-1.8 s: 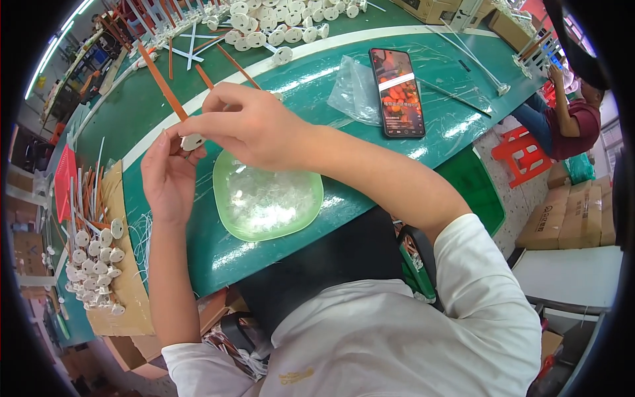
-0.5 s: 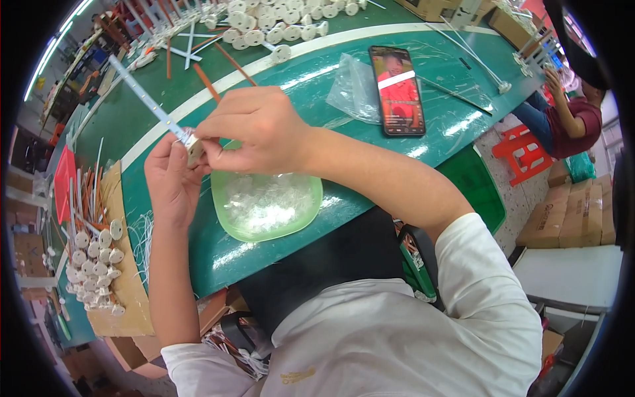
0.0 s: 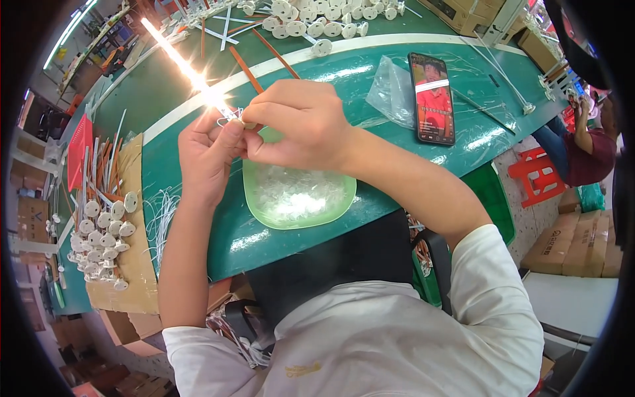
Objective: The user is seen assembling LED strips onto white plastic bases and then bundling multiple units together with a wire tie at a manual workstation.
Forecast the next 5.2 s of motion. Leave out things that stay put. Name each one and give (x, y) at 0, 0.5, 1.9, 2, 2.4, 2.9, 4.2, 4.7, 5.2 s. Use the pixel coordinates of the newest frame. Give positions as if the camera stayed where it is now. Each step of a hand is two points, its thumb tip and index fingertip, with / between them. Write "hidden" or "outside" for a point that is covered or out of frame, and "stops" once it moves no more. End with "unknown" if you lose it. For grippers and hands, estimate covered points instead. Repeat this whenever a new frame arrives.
LED strip with round white base: (193, 76) (195, 73) (152, 136) (152, 136) (157, 134) (161, 132) (161, 138) (166, 138) (170, 127)
left hand: (236, 116)/(245, 112) (221, 121)/(228, 110) (222, 117)/(210, 87) (226, 120)/(213, 89) (237, 121)/(226, 92) (240, 123)/(231, 95) (221, 120)/(217, 89) (231, 124)/(224, 92) (216, 135)/(217, 95)
right hand: (255, 128)/(251, 119) (248, 129)/(245, 120) (283, 183)/(274, 183) (281, 184)/(276, 183) (274, 182)/(268, 181) (281, 183)/(278, 174) (254, 109)/(247, 104) (254, 116)/(248, 110) (250, 135)/(240, 126)

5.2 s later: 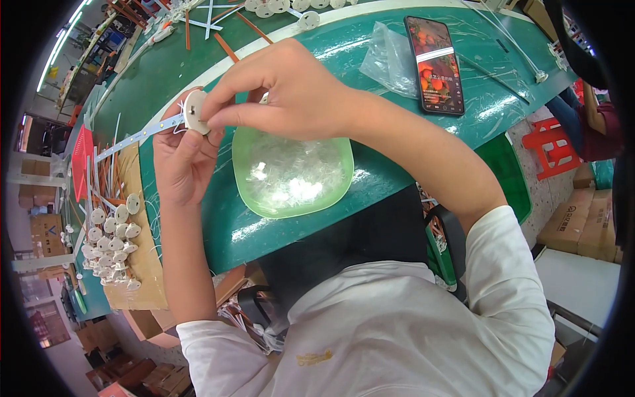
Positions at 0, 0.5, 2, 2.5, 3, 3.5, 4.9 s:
LED strip with round white base: (147, 132) (154, 153) hidden (133, 162) stops
LED strip with round white base: (258, 30) (258, 30) (257, 36) (186, 64) (187, 76) (181, 76) (131, 142)
left hand: (197, 130)/(196, 88) (214, 111)/(202, 88) (160, 141)/(143, 137) (199, 106)/(231, 80) (194, 106)/(226, 73) (208, 107)/(216, 93) (187, 102)/(180, 84)
right hand: (230, 125)/(218, 117) (231, 100)/(224, 95) (279, 79)/(273, 62) (228, 118)/(220, 96) (231, 110)/(214, 87) (237, 102)/(212, 101) (263, 175)/(250, 159)

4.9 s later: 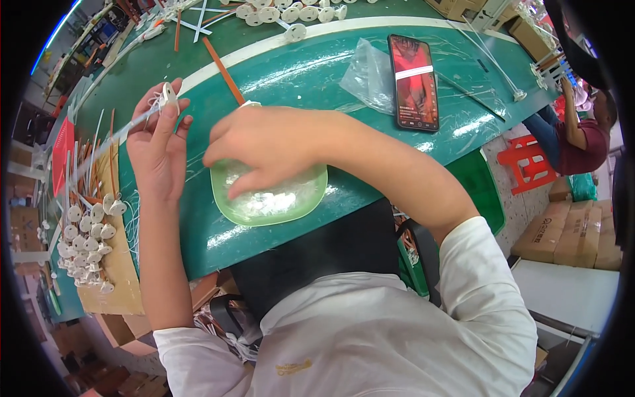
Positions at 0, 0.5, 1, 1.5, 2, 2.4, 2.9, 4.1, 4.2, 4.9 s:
LED strip with round white base: (112, 139) (123, 145) (122, 144) (126, 142) (124, 144) (133, 147) (133, 155) (129, 149) (127, 151) (132, 157)
left hand: (169, 104)/(164, 85) (194, 110)/(187, 88) (204, 113)/(195, 91) (208, 114)/(200, 91) (185, 105)/(189, 86) (189, 111)/(190, 82) (198, 119)/(194, 83) (229, 126)/(216, 85) (230, 122)/(217, 81) (222, 125)/(212, 87)
right hand: (237, 182)/(226, 165) (257, 168)/(253, 166) (247, 164)/(241, 161) (251, 159)/(244, 155) (223, 118)/(223, 118) (213, 99)/(210, 92) (216, 110)/(210, 101) (237, 105)/(230, 101) (241, 106)/(233, 101) (222, 108)/(219, 104)

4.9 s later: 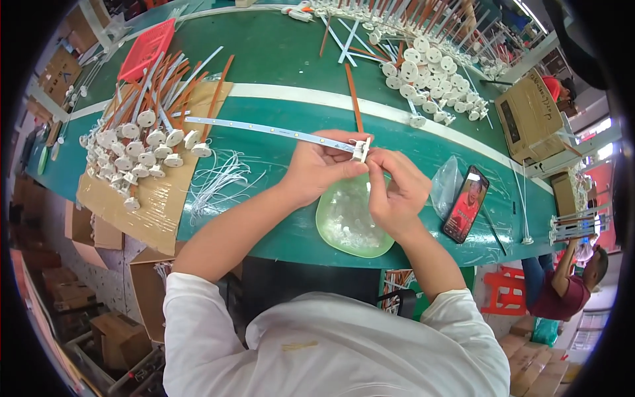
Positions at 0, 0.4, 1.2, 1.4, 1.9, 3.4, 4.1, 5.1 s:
LED strip with round white base: (273, 130) (258, 78) (496, 183) (468, 147) (250, 85) hidden hidden hidden
LED strip with round white base: (355, 104) (355, 104) (355, 104) (355, 104) (355, 104) (444, 190) (389, 187) (355, 231)
left hand: (364, 170)/(369, 136) (381, 164)/(384, 131) (292, 244)/(274, 224) (242, 224)/(226, 221) (241, 217)/(230, 226) (367, 288)/(375, 261) (361, 287)/(374, 254) (316, 322)/(343, 295)
right hand: (373, 161)/(376, 158) (398, 158)/(396, 148) (453, 194)/(434, 199) (419, 184)/(404, 190) (238, 95)/(238, 104) (428, 213)/(411, 221) (389, 285)/(397, 283) (351, 333)/(352, 332)

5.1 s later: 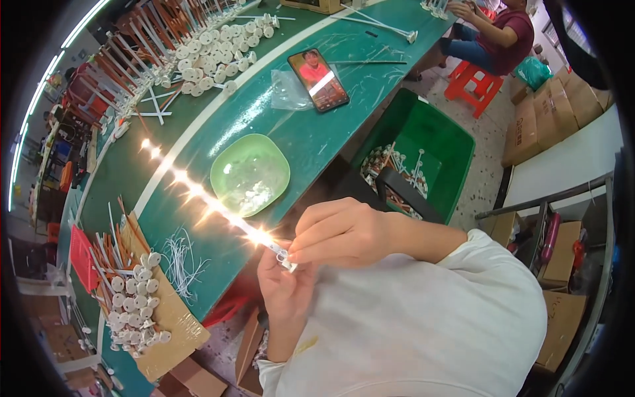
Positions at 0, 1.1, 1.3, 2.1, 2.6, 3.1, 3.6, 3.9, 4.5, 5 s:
LED strip with round white base: (210, 200) (166, 194) (164, 201) (172, 171) (196, 144) (193, 161) (202, 215) (216, 227) (215, 230) (203, 230)
small clear plastic tab: hidden hidden hidden hidden (252, 191) (257, 207) (269, 199) (268, 211) (271, 222) hidden
left hand: (283, 275)/(289, 238) (211, 230)/(202, 220) (214, 230)/(204, 219) (223, 199)/(207, 188) (199, 213)/(209, 175) (184, 244)/(197, 191) (269, 236)/(216, 205) (273, 235)/(234, 195) (277, 241)/(251, 204) (275, 237)/(251, 202)
right hand: (310, 255)/(303, 253) (245, 182)/(245, 176) (252, 175)/(246, 170) (247, 170)/(246, 166) (256, 193)/(254, 178) (262, 206)/(258, 196) (280, 193)/(278, 184) (276, 202)/(274, 197) (287, 213)/(278, 210) (284, 227)/(277, 215)

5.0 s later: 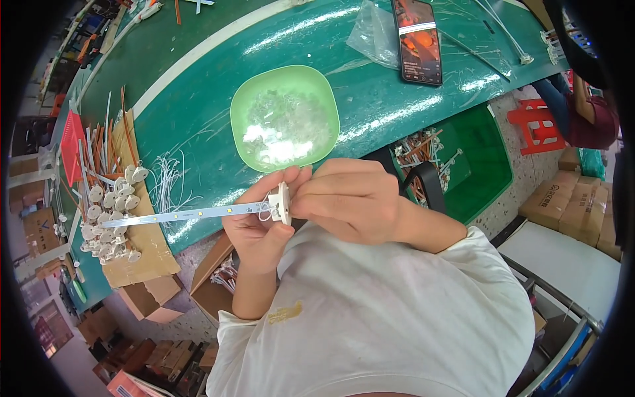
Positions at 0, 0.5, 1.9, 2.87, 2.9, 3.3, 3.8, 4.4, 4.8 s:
LED strip with round white base: (196, 213) (167, 205) (353, 82) (346, 92) (343, 92) (358, 90) (357, 86) (363, 70) (361, 64)
bunch of LED strips with white bases: hidden hidden (98, 171) (93, 158) (91, 161) (92, 159) (71, 148) (95, 103) (154, 61)
left hand: (290, 232)/(273, 164) (272, 227)/(250, 185) (95, 171)/(90, 177) (97, 162)/(94, 171) (96, 162)/(94, 171) (101, 153)/(95, 166) (69, 125)/(68, 137) (107, 84)/(105, 96) (170, 64)/(168, 61)
right hand: (305, 214)/(303, 202) (314, 145)/(308, 133) (357, 121)/(371, 133) (334, 112)/(340, 127) (332, 112)/(339, 126) (346, 109)/(355, 124) (345, 106)/(356, 125) (364, 78)/(365, 99) (363, 81)/(364, 104)

